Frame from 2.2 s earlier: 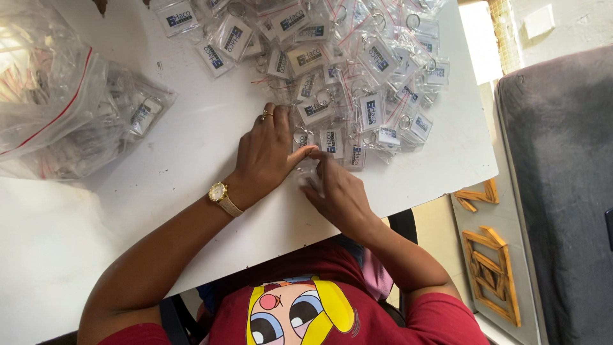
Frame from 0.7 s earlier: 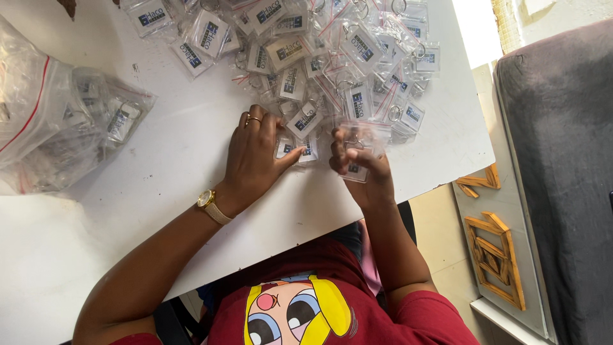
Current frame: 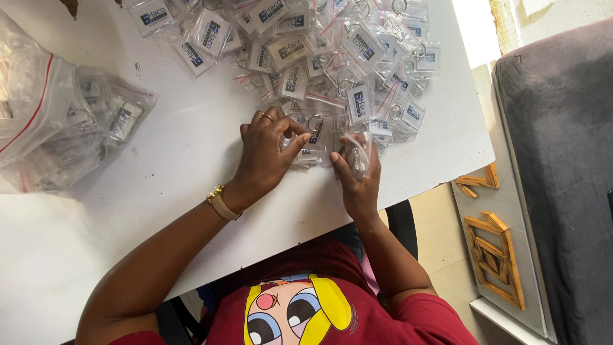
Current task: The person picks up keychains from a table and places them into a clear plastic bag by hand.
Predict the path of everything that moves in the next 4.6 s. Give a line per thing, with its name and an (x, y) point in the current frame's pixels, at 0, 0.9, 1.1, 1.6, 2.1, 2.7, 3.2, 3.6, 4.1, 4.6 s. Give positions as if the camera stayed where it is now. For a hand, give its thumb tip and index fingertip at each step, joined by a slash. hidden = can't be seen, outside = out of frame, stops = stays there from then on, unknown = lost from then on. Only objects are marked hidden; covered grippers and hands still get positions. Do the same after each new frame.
bunch of packaged keychains: (358, 155) (342, 149) (347, 148) (343, 147) (349, 142) (350, 123) (343, 80) (338, 75) (297, 125) (412, 12)
packaged acrylic keychain: (314, 129) (308, 146) (305, 145) hidden hidden hidden hidden hidden hidden hidden
packaged acrylic keychain: hidden hidden hidden (297, 157) (297, 157) (297, 157) (298, 154) (286, 153) (265, 140) hidden
left hand: (307, 136)/(301, 137) (307, 141)/(289, 131) (296, 130)/(288, 132) (285, 118)/(282, 118) (287, 121)/(275, 123) (284, 117)/(275, 117) (296, 156)/(280, 123) (291, 155)/(283, 146) (295, 150)/(267, 112) (288, 48)/(290, 7)
right hand: (332, 153)/(341, 139) (318, 150)/(324, 139) (326, 148)/(332, 135) (333, 151)/(333, 130) (342, 147)/(324, 123) (321, 131)/(326, 130) (330, 82)/(319, 73) (317, 99)/(297, 74) (286, 163)/(277, 154) (369, 38)/(373, 14)

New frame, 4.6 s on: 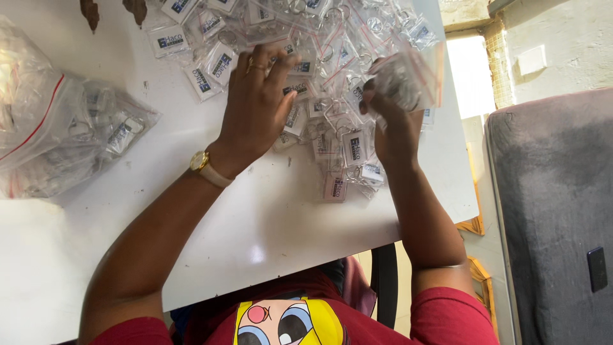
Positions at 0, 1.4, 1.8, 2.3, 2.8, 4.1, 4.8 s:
bunch of packaged keychains: (407, 81) (391, 95) (393, 94) (369, 103) (374, 100) (360, 103) (355, 97)
packaged acrylic keychain: hidden hidden (302, 58) (333, 115) (344, 114) hidden hidden
left hand: (290, 93)/(296, 59) (273, 79)/(306, 45) (308, 58)/(309, 53) (321, 87)/(341, 89) (239, 50)/(245, 47) (226, 93)/(205, 51) (313, 114)/(315, 96)
right hand: (366, 97)/(372, 77) (365, 104)/(359, 79) (351, 108)/(360, 80) (340, 120)/(348, 90) (363, 111)/(356, 106) (341, 123)/(330, 110) (326, 118)/(323, 97)

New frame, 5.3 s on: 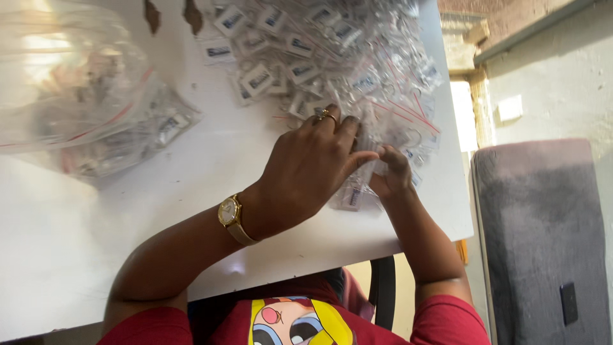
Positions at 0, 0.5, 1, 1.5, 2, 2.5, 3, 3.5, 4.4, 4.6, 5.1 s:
large clear zip bag with red stripe: (86, 96) (65, 86) (64, 104) (79, 98) (49, 102) (41, 90) (113, 75) stops
bunch of packaged keychains: (383, 129) (284, 52) (35, 109) hidden hidden hidden hidden hidden hidden hidden hidden
bunch of packaged keychains: hidden hidden hidden hidden hidden hidden hidden (379, 116) (381, 102) (364, 109) (373, 119)
left hand: (372, 157)/(345, 134) (3, 57)/outside outside outside outside outside (192, 91)/(154, 46) (294, 114)/(296, 74) (254, 91)/(247, 77) (271, 80)/(266, 80) (296, 94)/(292, 83)
right hand: (375, 153)/(357, 141) (266, 98)/(267, 87) (70, 139)/(65, 100) (101, 85)/(79, 34) (84, 56)/(96, 68) (114, 59)/(133, 45) (347, 87)/(351, 70) (364, 126)/(393, 97) (359, 106)/(362, 98) (345, 109)/(344, 101) (357, 113)/(354, 106)

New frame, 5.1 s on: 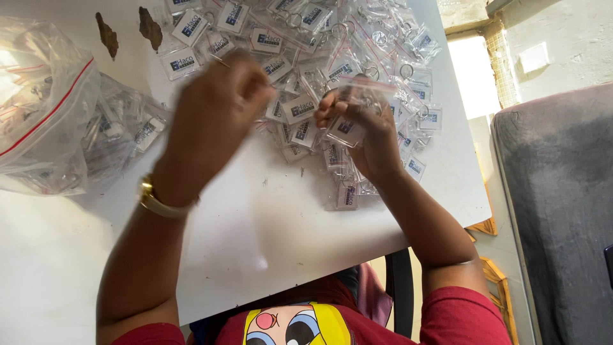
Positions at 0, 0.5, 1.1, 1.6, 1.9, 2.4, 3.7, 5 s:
bunch of packaged keychains: (356, 113) (346, 114) (338, 124) (336, 120) (323, 122) (316, 132) (338, 114) (352, 115)
packaged acrylic keychain: (182, 63) (253, 99) (328, 138) hidden hidden hidden hidden hidden
packaged acrylic keychain: hidden (216, 99) (216, 99) (225, 100) (228, 100) (296, 143) hidden hidden
left hand: (267, 96)/(261, 86) (177, 78)/(177, 49) (307, 151)/(291, 98) (238, 121)/(205, 90) (242, 120)/(205, 91) (311, 167)/(293, 107) (329, 128)/(326, 105) (231, 62)/outside
right hand: (337, 110)/(334, 101) (326, 106)/(327, 95) (320, 122)/(317, 115) (314, 124)/(317, 118) (298, 137)/(298, 128) (305, 131)/(293, 115) (344, 101)/(318, 101) (344, 117)/(325, 109)

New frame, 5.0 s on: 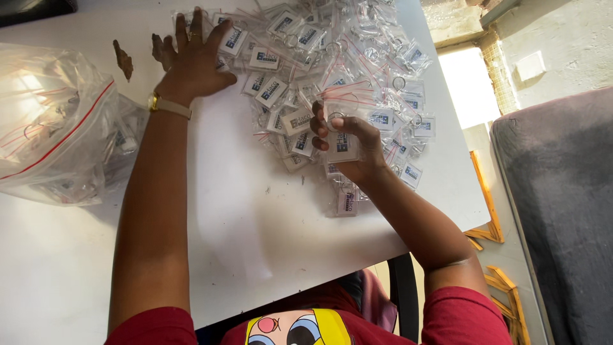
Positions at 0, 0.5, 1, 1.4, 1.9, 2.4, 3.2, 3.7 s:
bunch of packaged keychains: (345, 125) (345, 125) (327, 141) (313, 145) (301, 148) (288, 179) (316, 148) (302, 156)
packaged acrylic keychain: hidden (203, 74) (224, 129) (258, 156) (252, 168) hidden hidden hidden
packaged acrylic keychain: hidden hidden hidden hidden (239, 131) (239, 131) (240, 128) (284, 133)
left hand: (234, 80)/(226, 19) (237, 119)/(243, 80) (230, 132)/(226, 113) (261, 160)/(258, 133) (272, 167)/(252, 131) (247, 161)/(271, 139) (231, 106)/(241, 88) (290, 146)/(303, 142)
right hand: (337, 126)/(320, 120) (336, 125)/(317, 114) (312, 141)/(306, 134) (288, 144)/(289, 133) (277, 158)/(284, 136) (275, 185)/(271, 159) (316, 138)/(303, 133) (314, 143)/(298, 145)

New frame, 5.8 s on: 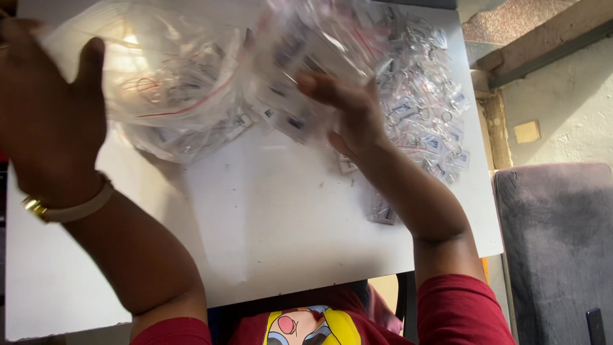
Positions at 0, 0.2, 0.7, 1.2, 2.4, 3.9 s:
large clear zip bag with red stripe: hidden (175, 84) (175, 84) (167, 136) (146, 95) (146, 95)
bunch of packaged keychains: (308, 67) (196, 17) (153, 99) hidden hidden hidden
packaged acrylic keychain: hidden hidden hidden hidden (303, 111) (346, 167)
right hand: (302, 88)/(304, 70) (159, 48)/(165, 12) (184, 86)/(164, 35) (174, 107)/(196, 117) (309, 141)/(277, 137) (329, 156)/(321, 150)

